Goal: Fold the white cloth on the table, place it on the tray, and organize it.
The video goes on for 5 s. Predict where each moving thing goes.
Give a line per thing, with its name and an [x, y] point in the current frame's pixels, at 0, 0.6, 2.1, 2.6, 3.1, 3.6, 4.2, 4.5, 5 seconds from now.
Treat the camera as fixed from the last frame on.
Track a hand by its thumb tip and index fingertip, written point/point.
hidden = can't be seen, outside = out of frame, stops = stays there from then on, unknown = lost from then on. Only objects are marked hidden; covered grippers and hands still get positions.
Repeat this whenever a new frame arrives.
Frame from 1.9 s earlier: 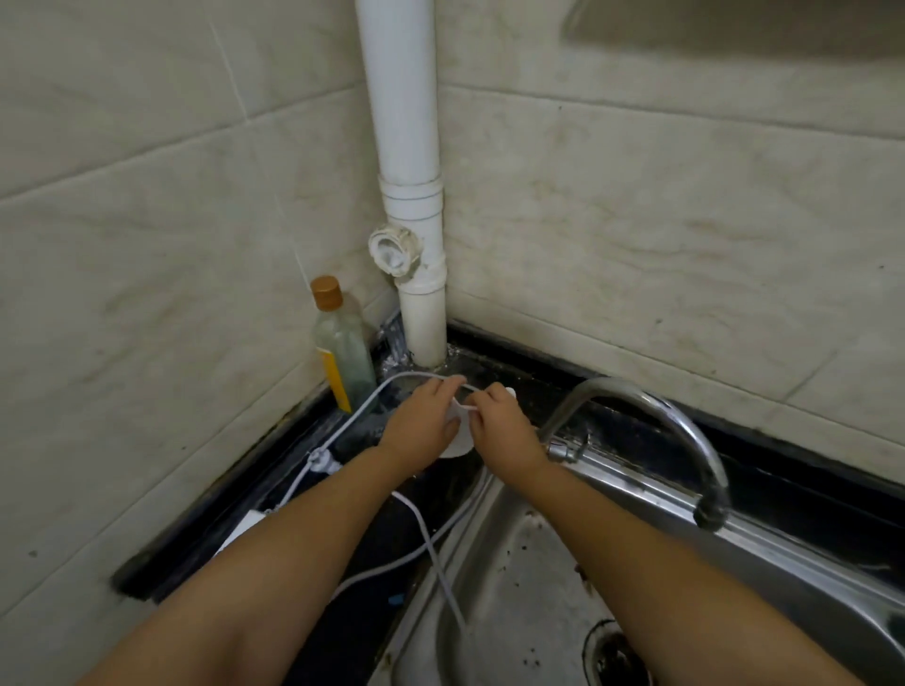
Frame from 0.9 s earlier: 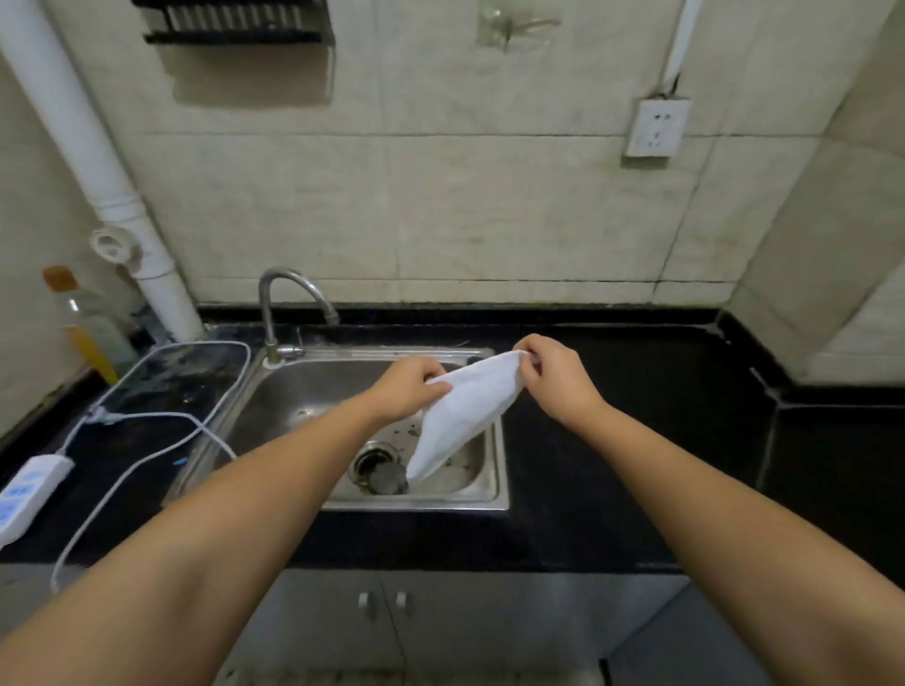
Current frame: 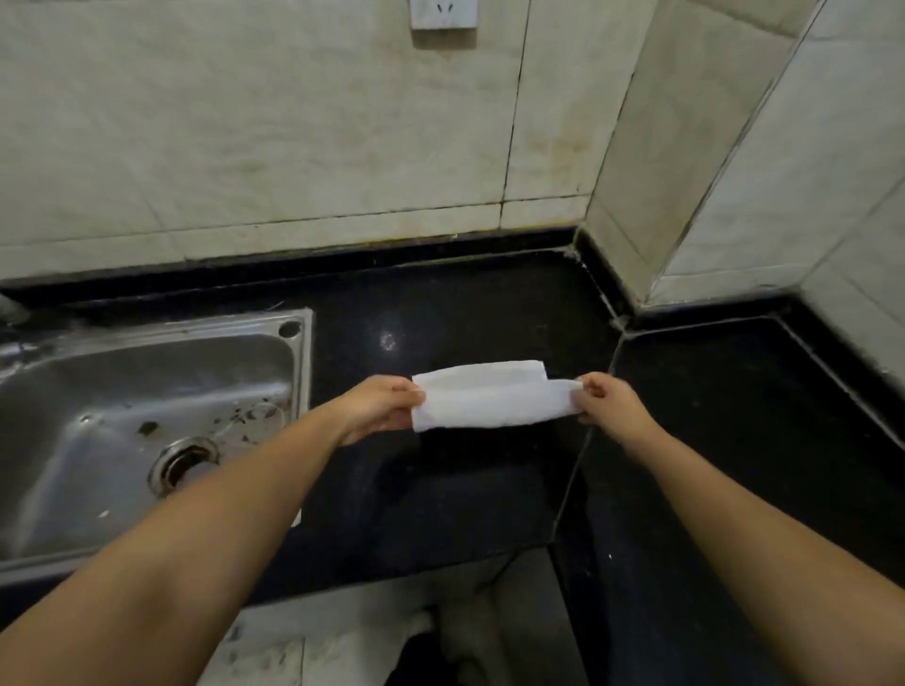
white cloth: [488, 396] [487, 408] [498, 398] [510, 398] [502, 399] [528, 376] [705, 570] outside hidden
left hand: [424, 398]/[427, 400] [414, 386]/[414, 391] [487, 349]/[493, 355] [496, 350]/[500, 358] [487, 400]/[479, 413] [499, 362]/[500, 362] [698, 504]/[690, 529] outside unknown
right hand: [573, 397]/[566, 395] [544, 371]/[546, 378] [539, 393]/[534, 395] [555, 384]/[552, 387] [512, 381]/[531, 372] [546, 369]/[549, 355] [807, 597]/[752, 603] outside unknown

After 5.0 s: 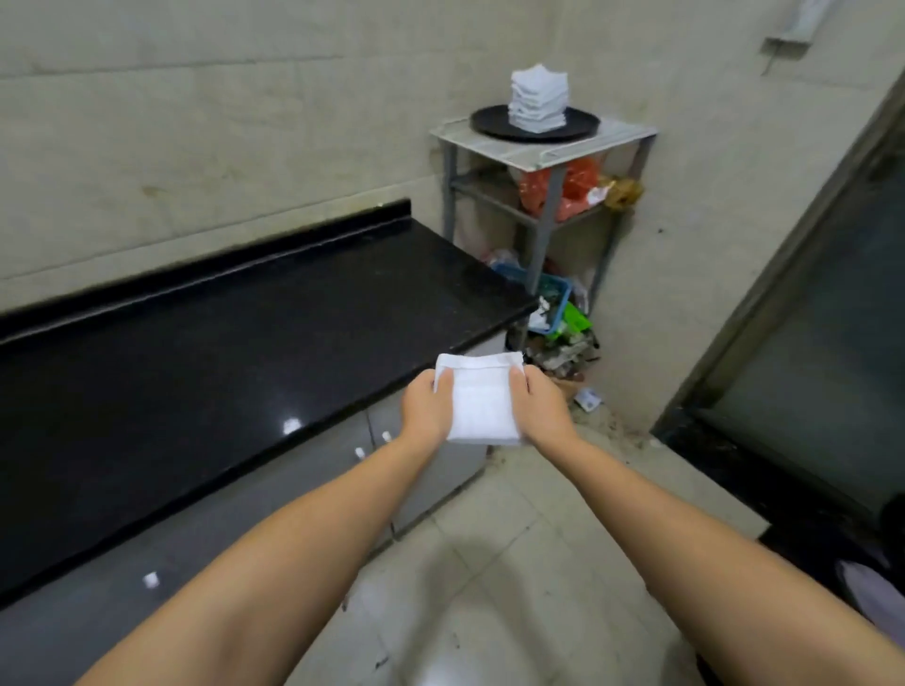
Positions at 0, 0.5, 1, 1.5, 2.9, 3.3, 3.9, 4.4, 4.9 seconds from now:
white cloth: [481, 399] [645, 307] [626, 164] [574, 89] [522, 85] [526, 84] [526, 85] [523, 97] [516, 98]
stack of folded white cloths: [539, 99] [539, 99] [539, 99] [539, 99] [533, 115] [536, 114] [534, 117] [538, 117] [542, 112]
left hand: [444, 372]/[454, 390] [620, 274]/[623, 290] [603, 139]/[606, 154] [555, 75]/[564, 83] [510, 90]/[526, 106] [512, 83]/[527, 97] [511, 62]/[497, 85] [516, 87]/[504, 84] [489, 89]/[497, 105]
right hand: [515, 367]/[513, 393] [683, 286]/[675, 304] [655, 139]/[651, 152] [589, 65]/[592, 78] [548, 87]/[528, 107] [554, 76]/[533, 94] [554, 46]/[539, 53] [544, 73]/[531, 85] [563, 104]/[558, 113]

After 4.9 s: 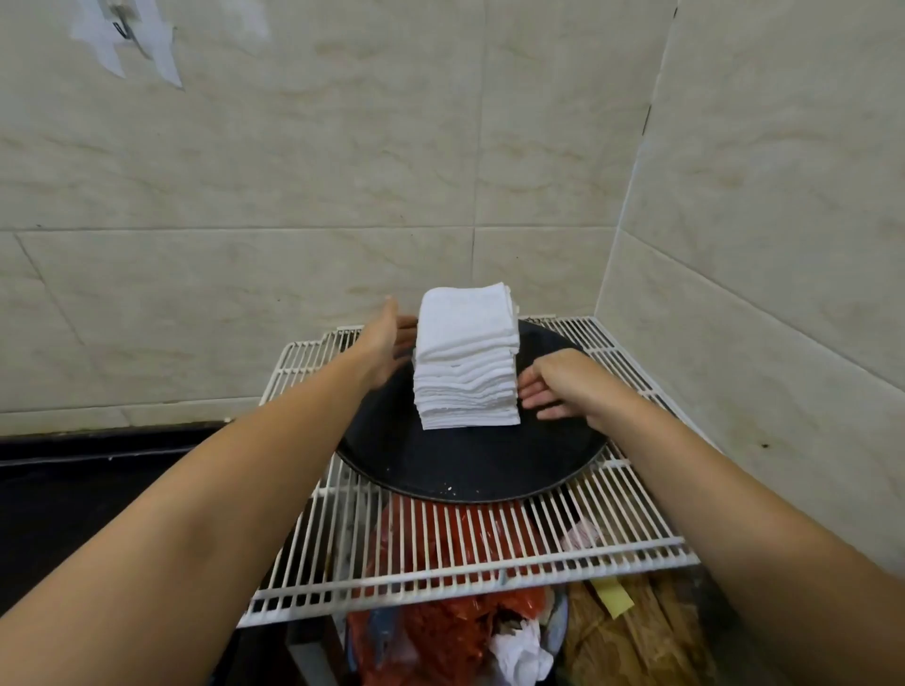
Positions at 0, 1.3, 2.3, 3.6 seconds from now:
white cloth: [465, 318] [480, 319] [494, 323] [463, 319]
left hand: [391, 301]/[424, 324] [425, 297]/[459, 331] [427, 297]/[459, 338] [411, 339]/[426, 346]
right hand: [527, 372]/[510, 388] [551, 324]/[542, 339] [571, 314]/[544, 331] [532, 324]/[512, 349]

